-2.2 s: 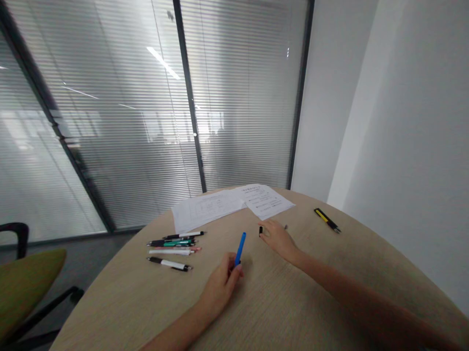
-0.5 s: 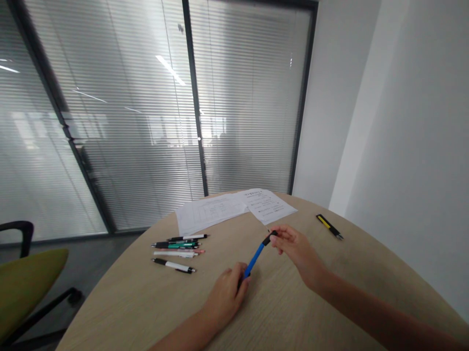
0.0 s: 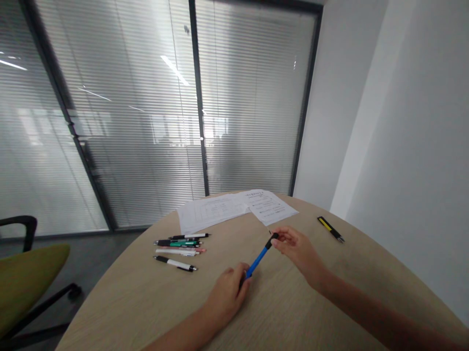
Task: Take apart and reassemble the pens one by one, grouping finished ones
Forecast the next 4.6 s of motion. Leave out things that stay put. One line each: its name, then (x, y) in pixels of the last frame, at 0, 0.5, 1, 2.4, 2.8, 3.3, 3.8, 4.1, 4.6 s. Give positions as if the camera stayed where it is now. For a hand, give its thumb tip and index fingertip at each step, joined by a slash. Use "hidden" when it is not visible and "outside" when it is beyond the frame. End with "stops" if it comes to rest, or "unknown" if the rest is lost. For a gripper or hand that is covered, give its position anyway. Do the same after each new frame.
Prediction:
blue pen: (256, 263) (253, 268) (239, 250) (240, 258) (242, 260) (251, 267) (245, 259) (246, 260) (250, 267)
black rubber pen grip: (271, 242) (261, 254) (247, 241) (250, 256) (252, 259) (264, 263) (255, 253) (257, 256) (261, 263)
thin ink refill: hidden (271, 234) (273, 239) (279, 258) (277, 260) (278, 261) (267, 246) (268, 252) (272, 262)
small pen spring: hidden (280, 237) (280, 237) (280, 237) (280, 237) (280, 237) (279, 236) (278, 242) (280, 261)
left hand: (248, 278)/(251, 276) (247, 280)/(251, 277) (232, 260)/(236, 258) (226, 262)/(231, 261) (227, 263)/(232, 263) (238, 272)/(243, 270) (237, 267)/(240, 265) (233, 267)/(238, 265) (235, 271)/(241, 269)
right hand: (271, 240)/(272, 234) (261, 258)/(261, 246) (279, 246)/(280, 252) (296, 261)/(295, 267) (293, 261)/(293, 268) (290, 261)/(285, 256) (282, 238)/(284, 242) (283, 244)/(282, 246) (287, 263)/(285, 265)

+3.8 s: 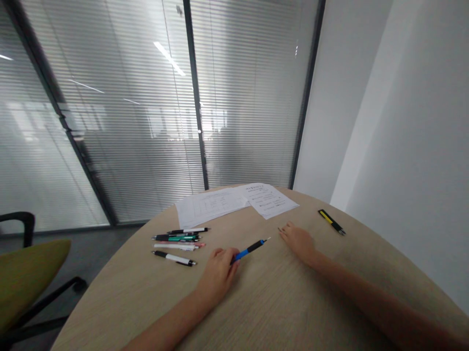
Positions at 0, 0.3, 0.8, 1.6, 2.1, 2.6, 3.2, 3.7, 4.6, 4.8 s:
blue pen: (244, 253) (245, 254) (249, 260) (251, 262) (252, 264) (255, 269) (251, 259) (250, 259) (255, 266) (256, 268)
black rubber pen grip: (254, 247) (257, 250) (260, 257) (262, 260) (264, 262) (269, 266) (263, 254) (263, 255) (267, 265) (268, 265)
thin ink refill: (267, 240) (268, 246) (272, 256) (274, 257) hidden hidden hidden hidden hidden hidden
small pen spring: (279, 229) (278, 235) (280, 255) (280, 257) (278, 260) (280, 262) (275, 248) (275, 252) hidden hidden
silver pen tip cone: (290, 226) (290, 226) (290, 226) (290, 226) (290, 226) (290, 226) (290, 226) (289, 228) (281, 263) (281, 264)
left hand: (236, 261)/(240, 259) (232, 261)/(237, 259) (235, 265)/(240, 263) (236, 266)/(242, 263) (237, 267)/(244, 265) (242, 272)/(248, 270) (241, 267)/(245, 264) (239, 266)/(243, 264) (241, 271)/(246, 268) (244, 272)/(246, 273)
right hand: (282, 231)/(283, 235) (283, 237)/(282, 239) (287, 256)/(285, 259) (288, 258)/(285, 261) (286, 262)/(283, 264) (286, 263)/(283, 266) (291, 243)/(285, 237) (290, 230)/(287, 230) (283, 267)/(281, 266) (283, 268)/(280, 265)

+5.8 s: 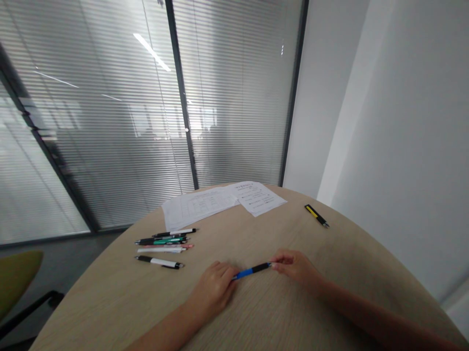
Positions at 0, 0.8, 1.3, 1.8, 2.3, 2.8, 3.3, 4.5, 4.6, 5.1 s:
blue pen: (248, 272) (248, 270) (249, 273) (250, 274) (251, 274) (251, 275) (250, 274) (242, 277) (241, 277) (250, 253)
silver pen tip cone: (271, 264) (272, 263) (273, 266) (275, 268) (276, 270) (276, 269) (275, 269) (271, 257) (271, 256) (279, 252)
left hand: (234, 278)/(240, 278) (236, 275)/(240, 274) (238, 279)/(242, 278) (239, 280)/(242, 278) (239, 280)/(243, 278) (239, 280)/(243, 279) (240, 280)/(244, 277) (238, 282)/(244, 280) (239, 283)/(246, 281) (235, 276)/(238, 269)
right hand: (272, 266)/(271, 268) (274, 257)/(272, 267) (274, 265)/(275, 270) (275, 272)/(274, 272) (275, 273)/(274, 272) (276, 274)/(273, 270) (275, 273)/(273, 272) (255, 280)/(241, 273) (246, 285)/(233, 280) (260, 253)/(253, 252)

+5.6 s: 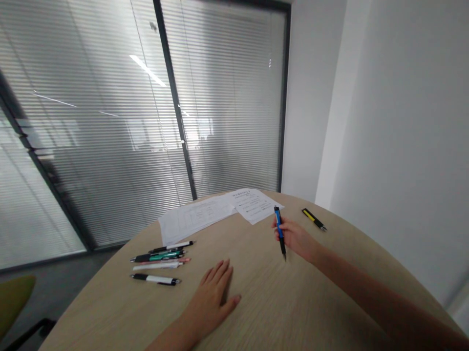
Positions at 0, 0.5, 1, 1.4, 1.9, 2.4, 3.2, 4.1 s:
blue pen: (280, 228) (291, 237) (290, 237) (291, 238) (292, 237) (293, 237) (292, 237) (306, 221)
black rubber pen grip: (283, 247) (289, 255) (290, 257) (291, 257) (292, 257) (293, 255) (294, 256) hidden
silver pen tip cone: (285, 257) (289, 266) (290, 267) (290, 269) (292, 268) (292, 266) (296, 267) hidden
right hand: (277, 226)/(276, 223) (289, 211)/(298, 231) (290, 210)/(297, 232) (289, 212)/(298, 232) (290, 211)/(299, 231) (290, 211)/(299, 230) (288, 213)/(297, 231) (310, 227)/(304, 220)

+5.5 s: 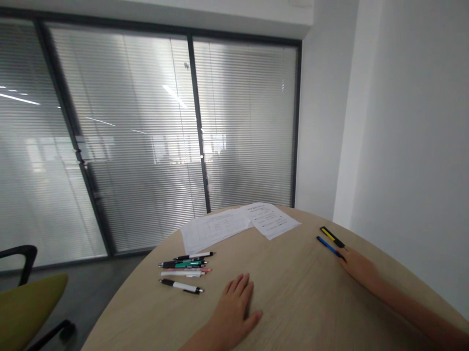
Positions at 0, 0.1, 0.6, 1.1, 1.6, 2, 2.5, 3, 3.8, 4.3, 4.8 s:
blue pen: (330, 248) (331, 248) (331, 243) (330, 238) stops
black rubber pen grip: (340, 255) (340, 257) (338, 251) (336, 246) stops
right hand: (341, 257)/(333, 254) (344, 260)/(335, 255) (342, 256)/(338, 255) (338, 250)/(335, 249) (338, 249)/(337, 249) (323, 249)/(319, 245) (292, 283)/(288, 269) stops

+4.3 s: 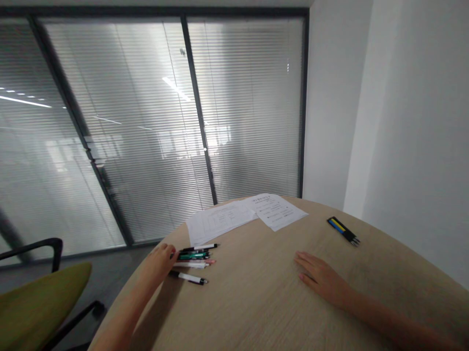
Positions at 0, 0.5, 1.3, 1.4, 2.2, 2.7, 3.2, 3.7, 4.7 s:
white pen with black grip: (188, 278) (188, 278) (196, 277) (194, 280) (216, 277) (210, 282) (209, 284) (210, 283) (230, 278)
left hand: (176, 252)/(176, 255) (174, 268)/(177, 270) (203, 276)/(202, 275) (208, 268)/(205, 267) (209, 237)/(215, 255) (205, 243)/(201, 262) (205, 244)/(200, 263) (204, 245)/(198, 264) (211, 243)/(219, 262)

